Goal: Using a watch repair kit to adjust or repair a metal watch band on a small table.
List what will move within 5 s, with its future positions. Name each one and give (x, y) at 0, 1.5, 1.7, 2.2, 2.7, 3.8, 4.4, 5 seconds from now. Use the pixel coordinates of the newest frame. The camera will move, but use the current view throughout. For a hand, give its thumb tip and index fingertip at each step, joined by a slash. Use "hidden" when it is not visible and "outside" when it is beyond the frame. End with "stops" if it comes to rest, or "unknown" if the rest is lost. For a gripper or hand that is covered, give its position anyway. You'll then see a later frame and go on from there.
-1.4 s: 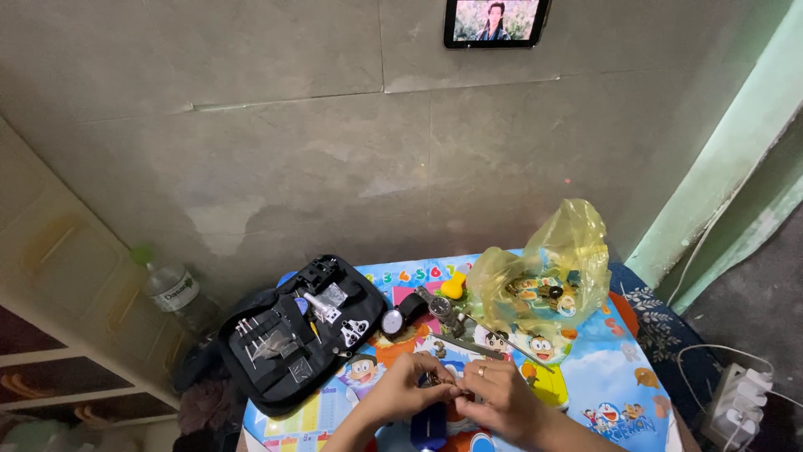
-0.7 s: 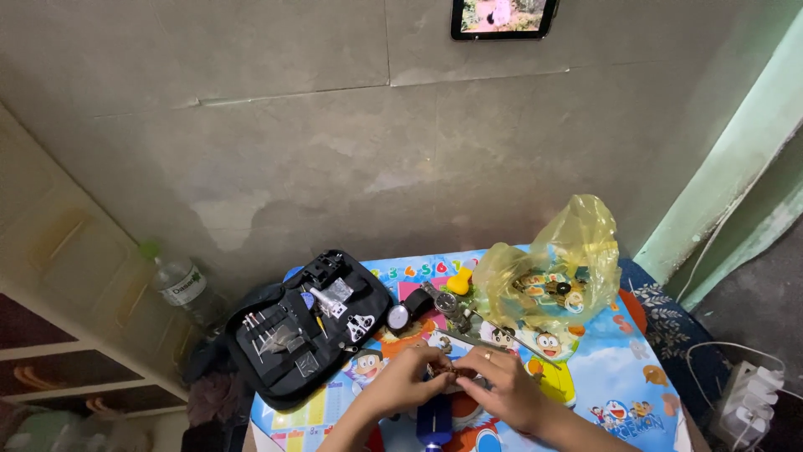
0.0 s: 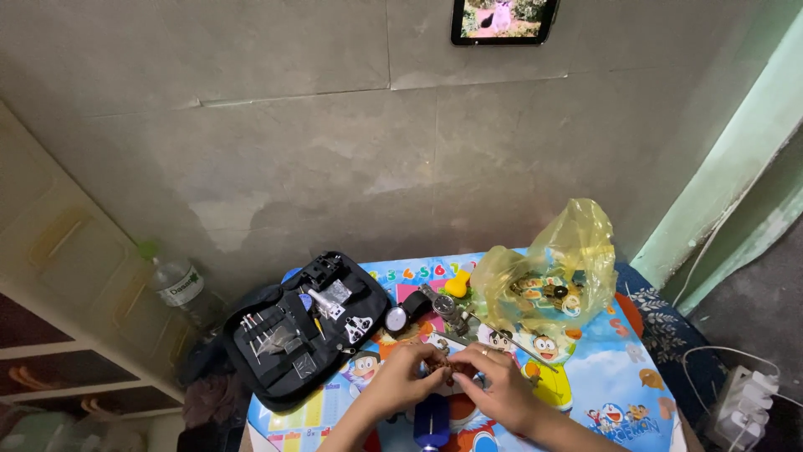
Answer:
right hand: (454, 375)/(447, 359) (453, 376)/(449, 369) (452, 377)/(446, 367) (454, 377)/(447, 369) (455, 378)/(452, 375) (458, 368)/(458, 367) stops

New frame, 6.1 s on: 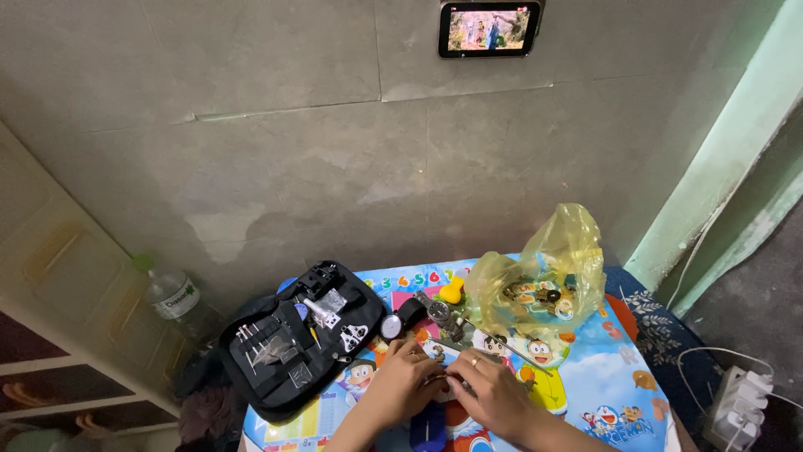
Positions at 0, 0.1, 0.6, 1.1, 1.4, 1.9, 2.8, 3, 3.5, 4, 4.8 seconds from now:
left hand: (446, 380)/(439, 378) (444, 379)/(438, 378) (445, 380)/(440, 376) (447, 380)/(440, 381) (447, 381)/(439, 382) (441, 379)/(440, 375) (443, 378)/(446, 370) (443, 377)/(446, 367) (443, 376)/(442, 354) stops

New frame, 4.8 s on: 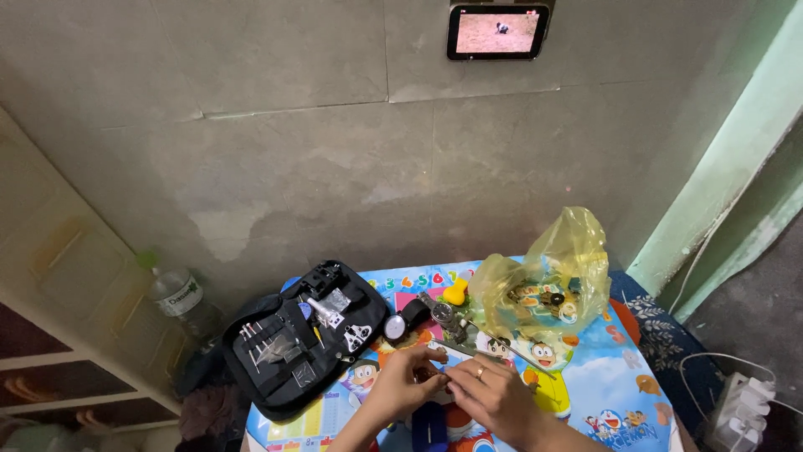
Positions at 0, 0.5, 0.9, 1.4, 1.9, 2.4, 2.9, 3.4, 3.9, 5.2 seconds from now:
metal link-band wristwatch: (439, 372) (440, 367) (441, 372) (443, 374) (434, 366) (426, 355) (428, 359) (433, 361) (440, 364) (452, 370)
left hand: (445, 376)/(447, 361) (444, 373)/(447, 353) (446, 384)/(448, 351) (451, 380)/(448, 357) (449, 367)/(446, 348) (437, 358)/(431, 339) (433, 362)/(436, 344) (445, 363)/(445, 348) (452, 371)/(451, 356) (459, 376)/(459, 352)
right hand: (451, 383)/(443, 370) (456, 378)/(447, 366) (454, 377)/(452, 375) (453, 385)/(452, 373) (457, 376)/(468, 330) (475, 353)/(472, 347) (466, 368)/(461, 371) (483, 352)/(472, 334) (478, 361)/(472, 355) (476, 362)/(468, 362)

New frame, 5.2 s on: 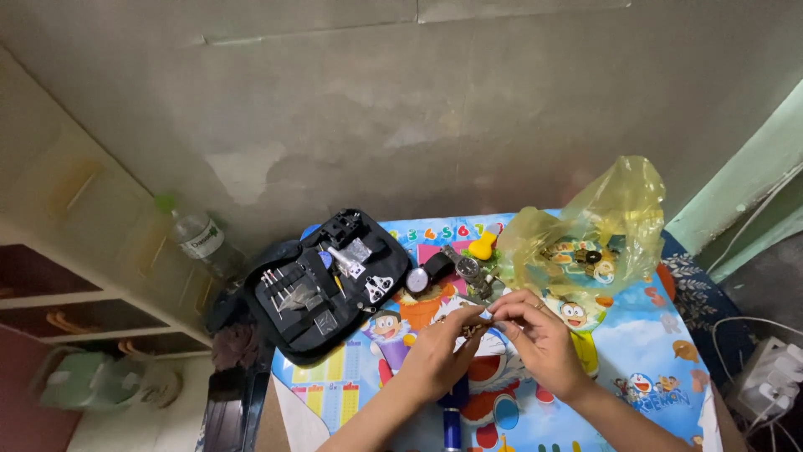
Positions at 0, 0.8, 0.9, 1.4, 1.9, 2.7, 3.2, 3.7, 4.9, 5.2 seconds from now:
left hand: (482, 334)/(483, 310) (484, 332)/(483, 309) (483, 333)/(483, 310) (481, 336)/(484, 311) (482, 336)/(486, 307) (482, 330)/(469, 302) (480, 332)/(472, 306) (483, 333)/(472, 310) (460, 337)/(460, 331) (458, 337)/(465, 332)
right hand: (501, 321)/(492, 321) (499, 321)/(489, 321) (501, 320)/(491, 321) (498, 321)/(488, 322) (495, 326)/(486, 324) (483, 339)/(480, 322) (481, 341)/(480, 324) (483, 340)/(482, 321) (484, 335)/(483, 329) (499, 322)/(498, 318)

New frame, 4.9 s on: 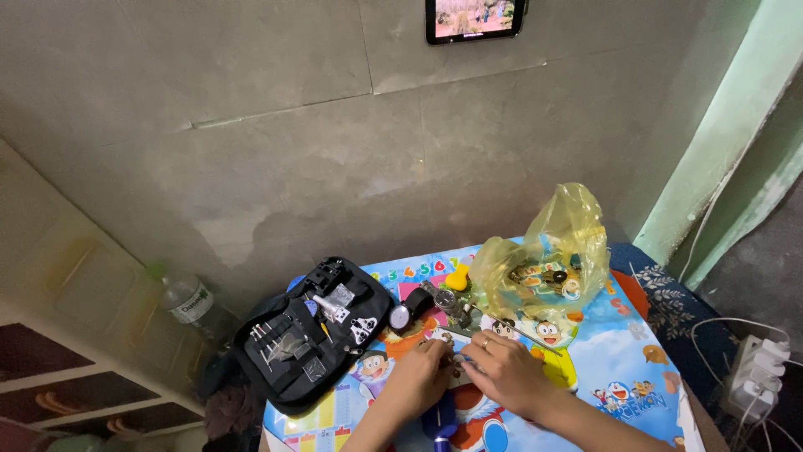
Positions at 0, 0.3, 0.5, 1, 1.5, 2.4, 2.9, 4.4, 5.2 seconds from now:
metal link-band wristwatch: (450, 357) (443, 354) (439, 351) (443, 352) (442, 350) (443, 351) (442, 352) (433, 348) (444, 356)
small watchmaker's hammer: (522, 333) (522, 333) (522, 333) (522, 333) (507, 340) (437, 377) (427, 374) (458, 365) (410, 328)
left hand: (445, 368)/(444, 362) (442, 368)/(448, 362) (444, 366)/(446, 363) (440, 366)/(449, 362) (450, 368)/(450, 344) (444, 367)/(444, 330) (445, 367)/(444, 334) (437, 353)/(436, 343) (455, 365)/(454, 359)
right hand: (464, 362)/(463, 356) (475, 346)/(474, 343) (485, 348)/(485, 340) (551, 377)/(533, 353) (550, 346)/(540, 336) (519, 413)/(518, 391) (515, 411)/(512, 387) (530, 397)/(526, 381) (470, 343)/(467, 343)

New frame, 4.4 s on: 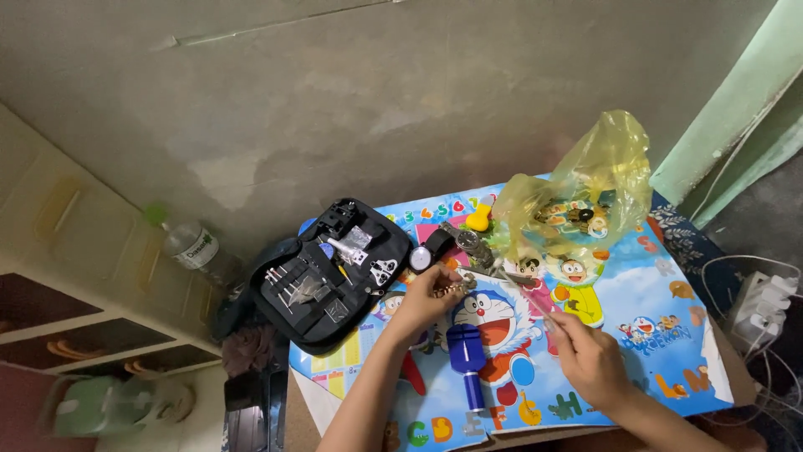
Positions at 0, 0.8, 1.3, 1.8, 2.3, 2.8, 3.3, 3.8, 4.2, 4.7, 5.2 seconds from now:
metal link-band wristwatch: (455, 288) (466, 295) (467, 291) (466, 287) (473, 285) (472, 284) (465, 288) (469, 295) stops
small watchmaker's hammer: (532, 301) (537, 257) (513, 264) (516, 257) (531, 272) (528, 275) (525, 269) (511, 274) (514, 273) (508, 278) (506, 278)
left hand: (459, 292)/(458, 282) (478, 303)/(476, 297) (473, 300)/(475, 296) (476, 299)/(478, 294) (474, 288)/(480, 290) (471, 291)/(475, 286) (468, 298)/(463, 293) (470, 299)/(472, 291) stops
right hand: (553, 332)/(549, 317) (497, 281)/(495, 282) (487, 276)/(487, 280) (487, 275)/(486, 279) (491, 282)/(489, 282) (493, 282)/(489, 282) (497, 279)/(494, 280) (494, 277)/(491, 285) (492, 275)/(491, 284) (485, 279)/(486, 290) (480, 279)/(483, 289)

